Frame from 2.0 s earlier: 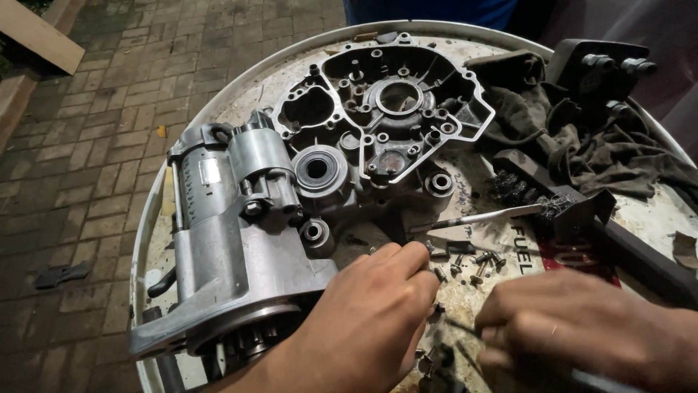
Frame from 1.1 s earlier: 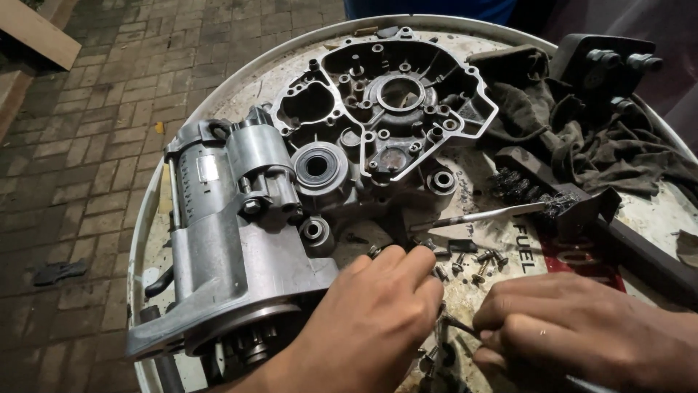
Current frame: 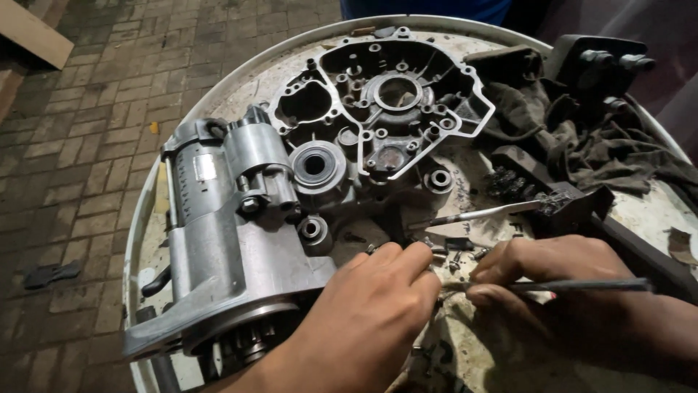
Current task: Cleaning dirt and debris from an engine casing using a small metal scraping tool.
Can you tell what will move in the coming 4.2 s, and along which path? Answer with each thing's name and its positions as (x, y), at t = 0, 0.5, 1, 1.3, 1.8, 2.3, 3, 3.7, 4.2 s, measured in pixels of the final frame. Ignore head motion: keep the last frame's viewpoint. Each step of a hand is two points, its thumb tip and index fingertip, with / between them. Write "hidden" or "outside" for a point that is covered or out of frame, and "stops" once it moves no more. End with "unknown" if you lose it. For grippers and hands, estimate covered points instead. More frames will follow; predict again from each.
thin metal-handled scraping brush: (545, 286) (549, 283) (559, 318) (558, 321) (568, 312) (567, 290) (551, 328) (533, 354) (545, 353)
left hand: (398, 308)/(412, 313) (409, 303)/(412, 310) (404, 303)/(408, 314) (402, 304)/(410, 313) (400, 301)/(409, 313) (401, 302)/(409, 312) (403, 309)/(411, 309) (406, 298)/(407, 314) (411, 293)/(407, 314)
right hand: (478, 301)/(481, 293) (480, 305)/(494, 302) (479, 315)/(499, 306) (473, 320)/(497, 310) (476, 311)/(507, 308) (480, 319)/(505, 304) (477, 315)/(510, 328) (484, 330)/(540, 341) (486, 336)/(517, 342)

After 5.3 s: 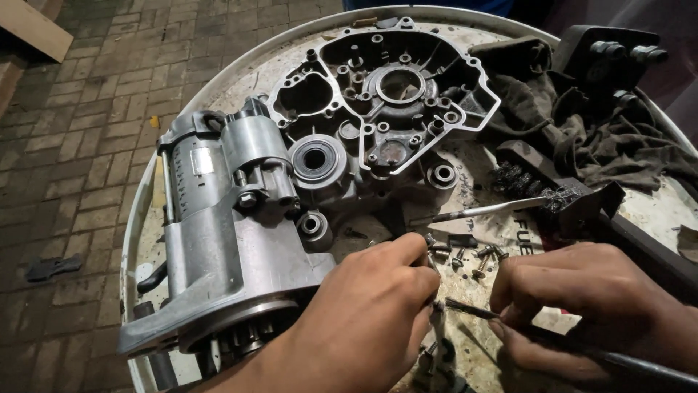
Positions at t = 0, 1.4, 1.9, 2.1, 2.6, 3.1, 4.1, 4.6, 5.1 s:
thin metal-handled scraping brush: (567, 344) (552, 349) (543, 366) (569, 345) (559, 354) (572, 344) (565, 349) (571, 348) (547, 352)
left hand: (433, 309)/(416, 312) (418, 295)/(411, 310) (416, 294)/(409, 312) (423, 296)/(411, 315) (407, 310)/(409, 312) (415, 305)/(410, 314) (425, 305)/(409, 312) (425, 305)/(410, 310) (409, 307)/(412, 309)
right hand: (491, 325)/(510, 330) (487, 326)/(529, 332) (484, 354)/(525, 363) (488, 326)/(512, 332) (489, 338)/(536, 347) (492, 331)/(520, 334) (485, 328)/(526, 337) (489, 326)/(515, 332) (488, 333)/(519, 342)

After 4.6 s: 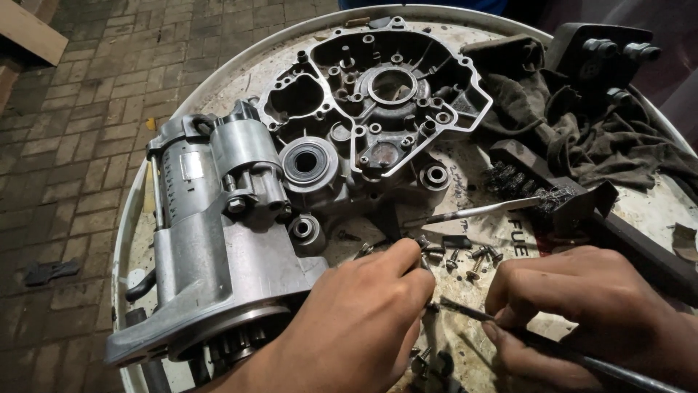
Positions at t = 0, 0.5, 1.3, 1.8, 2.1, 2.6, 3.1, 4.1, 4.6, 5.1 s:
thin metal-handled scraping brush: (562, 350) (538, 354) (544, 369) (567, 328) (574, 325) (578, 320) (568, 330) (570, 335) (575, 336) (581, 307)
left hand: (418, 307)/(403, 312) (402, 310)/(405, 312) (412, 305)/(404, 313) (419, 315)/(404, 311) (441, 302)/(414, 309) (445, 288)/(413, 322) (421, 278)/(394, 301) (413, 345)/(486, 233) (431, 310)/(485, 263) (461, 299)/(454, 287)
right hand: (481, 329)/(507, 334) (479, 336)/(511, 345) (469, 354)/(503, 366) (480, 323)/(522, 331) (483, 319)/(517, 331) (497, 308)/(543, 330) (524, 322)/(567, 342) (506, 316)/(562, 328) (520, 319)/(570, 331) (571, 299)/(601, 314)

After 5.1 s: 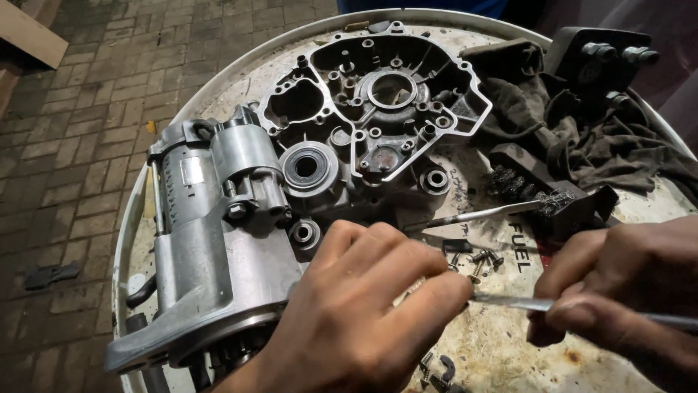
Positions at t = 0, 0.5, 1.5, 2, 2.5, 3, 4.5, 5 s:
thin metal-handled scraping brush: (583, 310) (569, 267) (584, 283) (589, 303) (582, 292) (576, 289) (540, 348) (525, 367)
left hand: (463, 303)/(456, 291) (423, 272)/(498, 259) (445, 272)/(475, 262) (491, 302)/(465, 301) (441, 281)/(443, 279) (421, 299)/(467, 235) (423, 302)/(397, 321) (423, 304)/(399, 320)
right hand: (573, 302)/(604, 318) (594, 250)/(626, 282) (616, 246)/(602, 303) (629, 272)/(613, 325) (549, 303)/(556, 292) (550, 296)/(572, 288) (476, 333)/(518, 344) (485, 360)/(526, 366)

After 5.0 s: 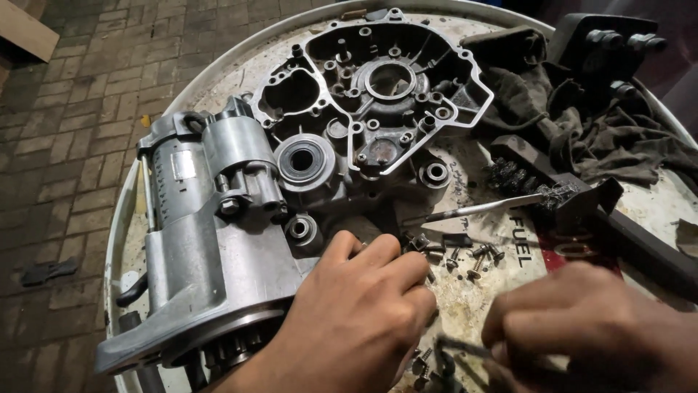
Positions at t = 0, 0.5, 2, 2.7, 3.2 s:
thin metal-handled scraping brush: (529, 369) (513, 365) (580, 336) (573, 329) (523, 348)
left hand: (423, 302)/(398, 319) (423, 308)/(399, 319) (411, 320)/(410, 320) (391, 307)/(400, 309) (399, 296)/(398, 305)
right hand: (488, 362)/(529, 367) (479, 362)/(527, 361) (490, 309)/(531, 327) (481, 318)/(520, 326) (463, 335)/(518, 342)

